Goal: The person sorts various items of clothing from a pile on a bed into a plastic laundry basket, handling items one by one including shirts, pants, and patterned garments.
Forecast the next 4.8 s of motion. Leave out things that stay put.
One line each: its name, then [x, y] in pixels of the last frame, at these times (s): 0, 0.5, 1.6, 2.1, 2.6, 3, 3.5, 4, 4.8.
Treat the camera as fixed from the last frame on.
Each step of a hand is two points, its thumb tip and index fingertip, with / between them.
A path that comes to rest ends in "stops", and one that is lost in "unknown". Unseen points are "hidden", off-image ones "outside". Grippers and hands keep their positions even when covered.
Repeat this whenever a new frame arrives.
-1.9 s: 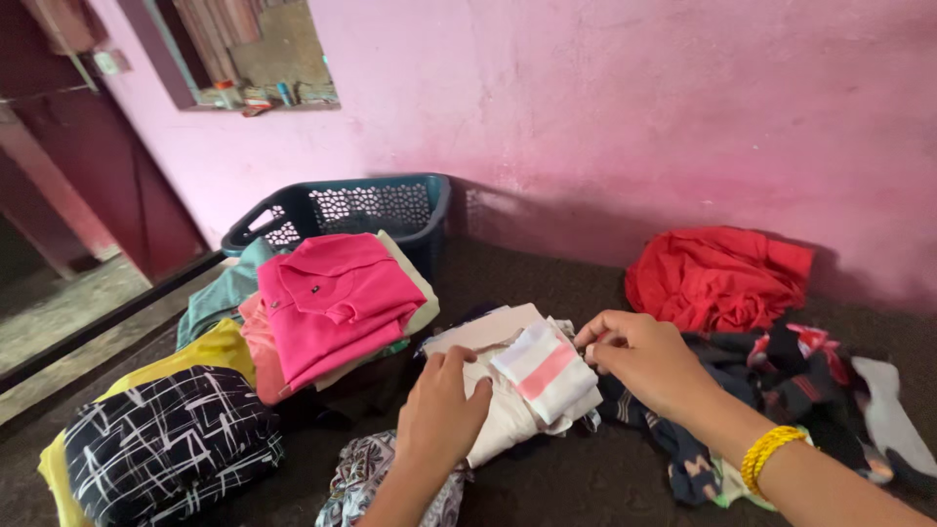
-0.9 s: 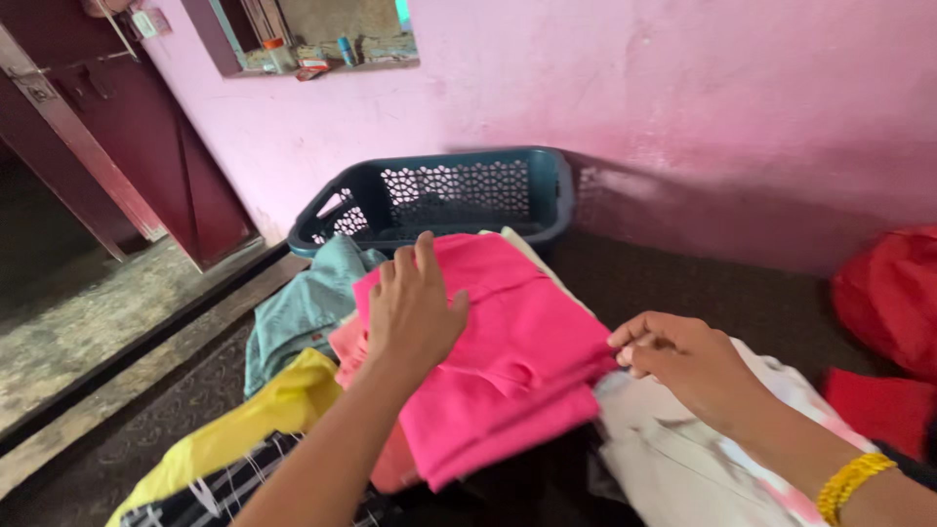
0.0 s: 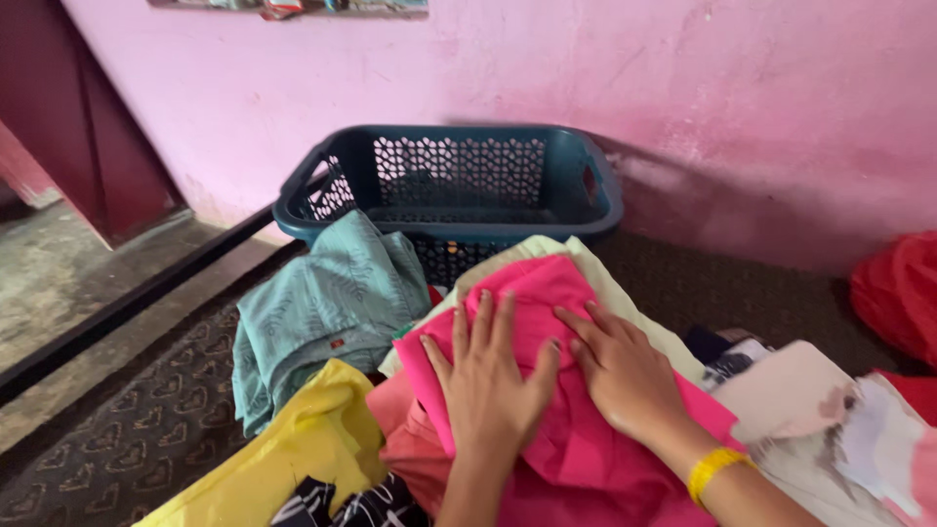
dark teal plastic laundry basket: [451, 193] [451, 193] [443, 190] [478, 191] [713, 175] [834, 223] [858, 273] [904, 338] outside
left hand: [554, 343]/[504, 288] [551, 290]/[509, 257] [523, 274]/[505, 246] [521, 284]/[499, 263] [534, 309]/[507, 272] [727, 285]/[646, 239] [787, 315]/[727, 306] outside/[849, 423] outside
right hand: [571, 344]/[560, 307] [577, 338]/[566, 315] [507, 248]/[517, 209] [545, 237]/[546, 217] [789, 214]/[782, 178] outside outside outside outside

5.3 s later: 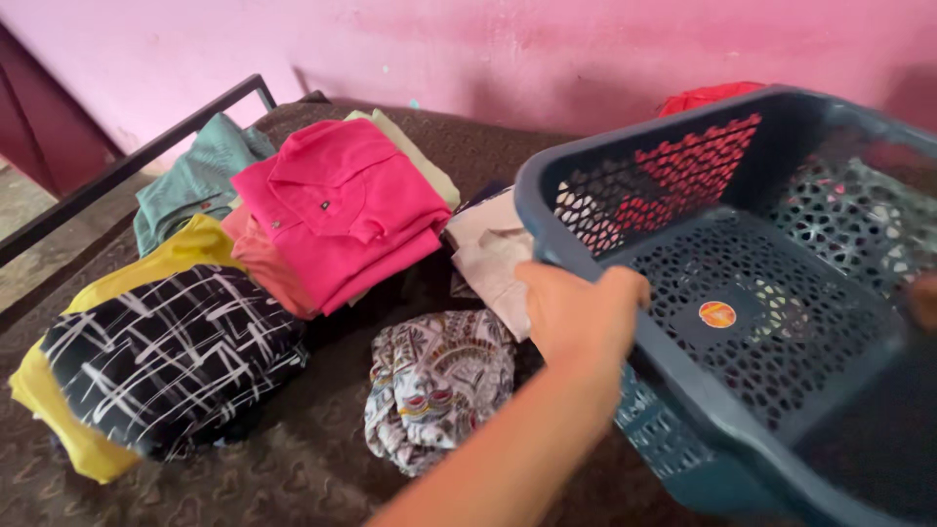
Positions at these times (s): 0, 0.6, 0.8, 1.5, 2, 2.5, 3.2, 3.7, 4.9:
dark teal plastic laundry basket: [739, 293] [735, 326] [741, 336] [719, 379] [719, 379] [719, 379] [719, 379] [719, 379] [673, 283]
beige folded pants: [490, 256] [490, 256] [490, 256] [490, 256] [485, 211] [498, 209] [509, 170] [508, 169] [500, 167]
white cloth with pink stripe: [600, 254] [600, 254] [600, 254] [600, 254] [588, 197] [606, 193] [585, 165] [571, 170] [567, 169]
left hand: [633, 284]/[555, 272] [582, 355]/[500, 324] [572, 329]/[492, 255] [453, 297]/[449, 289] [501, 333]/[461, 293] [507, 310]/[500, 228] [524, 237]/[520, 184] [507, 235]/[506, 183] [501, 285]/[503, 284]
right hand: [884, 289]/[837, 225] [585, 258]/[548, 236] [582, 253]/[549, 216] [546, 262]/[535, 265] [544, 290]/[501, 215] [537, 259]/[536, 181] [549, 218]/[571, 164] [569, 210]/[583, 178] [512, 238]/[571, 197]

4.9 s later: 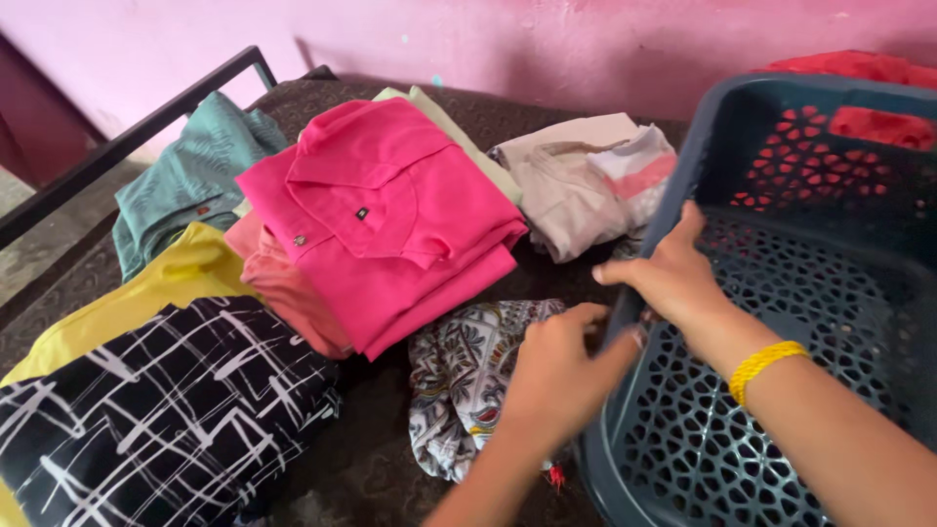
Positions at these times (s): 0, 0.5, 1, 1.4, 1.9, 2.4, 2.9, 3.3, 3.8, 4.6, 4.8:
dark teal plastic laundry basket: [783, 307] [783, 315] [806, 331] [902, 363] [931, 360] [836, 345] [754, 377] [720, 390] [760, 373] [812, 382] [818, 374]
paisley patterned garment: [476, 384] [503, 398] [518, 346] [742, 163] [934, 163] [849, 238] [884, 311] [859, 336] [906, 374] [928, 461] [929, 448]
left hand: [615, 334]/[607, 326] [497, 362]/[504, 296] [514, 336]/[539, 277] [682, 109]/outside [708, 215]/[665, 133] [663, 241]/[651, 193] [626, 208]/[658, 165] [613, 239]/[620, 208] [652, 266]/[660, 196] [655, 286]/[676, 247] [698, 260]/[719, 234]
right hand: [611, 262]/[681, 206] [614, 274]/[677, 201] [617, 266]/[685, 193] [752, 168]/[724, 72] outside [866, 222]/[887, 190] [893, 278]/[908, 236] [879, 302]/[870, 284] [936, 339]/outside [860, 423]/[872, 333] [831, 447]/[835, 346]

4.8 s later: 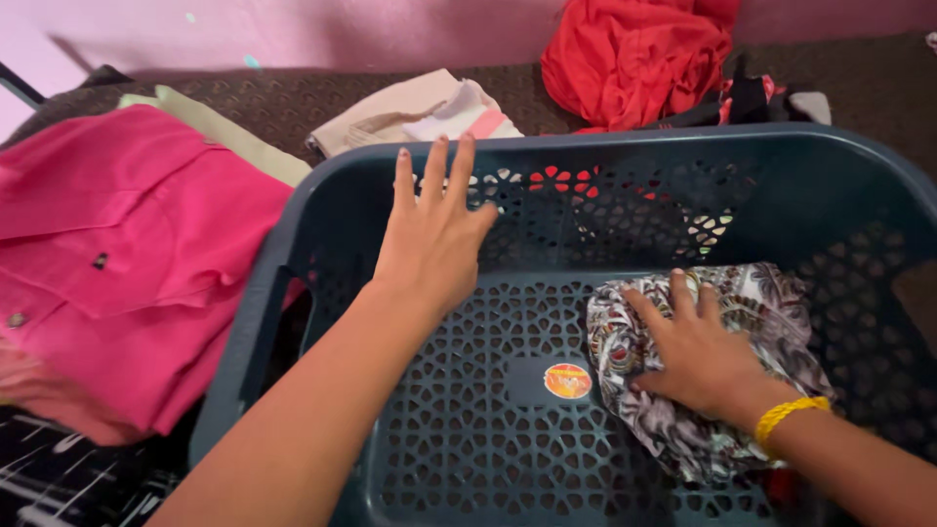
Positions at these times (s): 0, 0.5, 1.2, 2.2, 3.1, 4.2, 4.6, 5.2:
dark teal plastic laundry basket: [571, 344] [575, 316] [638, 305] [649, 314] stops
paisley patterned garment: [703, 369] [725, 330] [765, 332] [735, 350] stops
hot pink collared shirt: [124, 256] [124, 256] [124, 256] [98, 269] [61, 253] [563, 135] [598, 289] [543, 362]
left hand: [464, 247]/[480, 213] [555, 227]/[530, 165] [455, 322]/[473, 264] [217, 322]/[195, 238] [115, 268]/[115, 232] [466, 206]/[502, 61] [553, 304]/[585, 279] [486, 477]/[500, 407]
right hand: [633, 387]/[628, 287] [694, 325]/[667, 255] [719, 344]/[728, 268] [329, 263]/[308, 234] [330, 267]/[327, 265] outside/[588, 28] [675, 242]/[611, 210] [638, 409]/[620, 339]

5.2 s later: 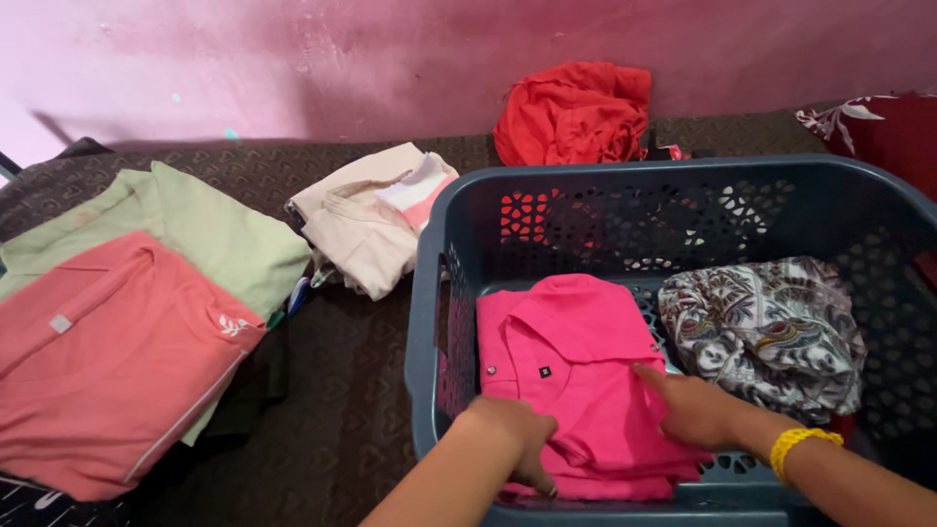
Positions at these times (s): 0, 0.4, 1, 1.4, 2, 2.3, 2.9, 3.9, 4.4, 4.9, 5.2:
hot pink collared shirt: [578, 381] [585, 387] [556, 376] [648, 449] stops
coral pink t-shirt: [117, 363] [117, 363] [117, 363] [117, 363] [97, 379] [100, 374] [347, 154] [688, 297] [609, 296] [568, 358] [565, 361]
left hand: [545, 496]/[541, 429] [456, 355]/[461, 299] [440, 332]/[441, 261] [424, 315]/[403, 266] [265, 402]/[213, 332] [253, 335]/[212, 296] [392, 176]/[408, 117] [617, 264]/[618, 219] [558, 249]/[550, 220] [507, 397]/[519, 349] [510, 422]/[517, 383]
right hand: [663, 419]/[634, 357] [637, 388]/[634, 324] [553, 366]/[565, 281] [514, 373]/[509, 288] [355, 373]/[340, 301] [358, 369]/[336, 310] [536, 92]/[435, 173] [747, 243]/[693, 255] [678, 269]/[682, 236] [604, 359]/[602, 313] [638, 422]/[592, 358]

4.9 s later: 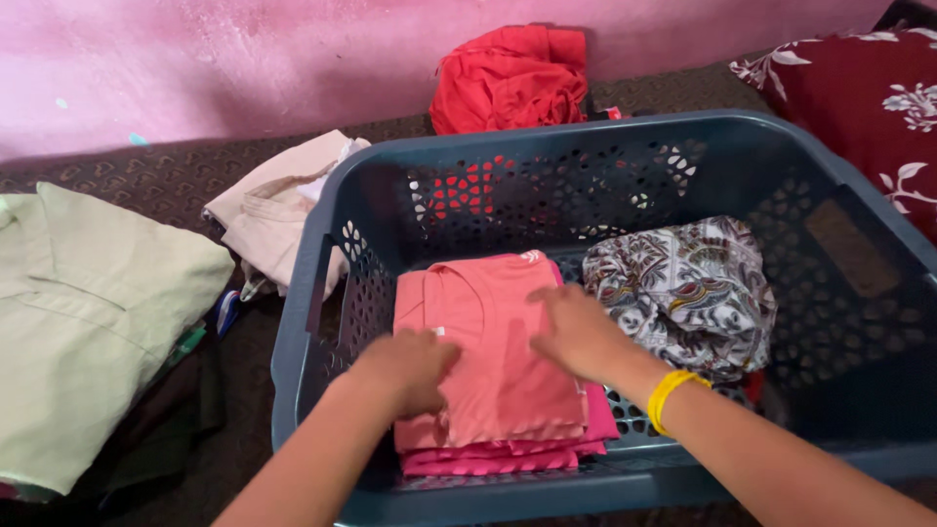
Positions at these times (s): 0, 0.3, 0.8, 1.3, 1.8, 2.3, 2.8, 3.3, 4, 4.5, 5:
coral pink t-shirt: [490, 348] [489, 351] [447, 386] stops
pale green shirt: [95, 322] [95, 322] [95, 322] [84, 310] [81, 312] [146, 280] [359, 247] [425, 275] [463, 298] [494, 323] [501, 329]
left hand: [437, 394]/[450, 342] [444, 419]/[453, 376] [320, 331]/[348, 302] [148, 419]/[126, 341] [120, 389]/[94, 342] [129, 319]/[116, 297] [392, 296]/[386, 249] [373, 273]/[291, 221] [396, 300]/[337, 204] [421, 367]/[424, 309] [418, 398]/[451, 323]
right hand: [536, 343]/[533, 294] [571, 404]/[524, 342] [390, 355]/[392, 281] [302, 388]/[313, 308] [296, 362]/[284, 268] [159, 289]/[223, 274] [415, 252]/[401, 217] [534, 266]/[516, 220] [552, 282]/[544, 251] [557, 323]/[584, 273] [549, 350]/[588, 288]

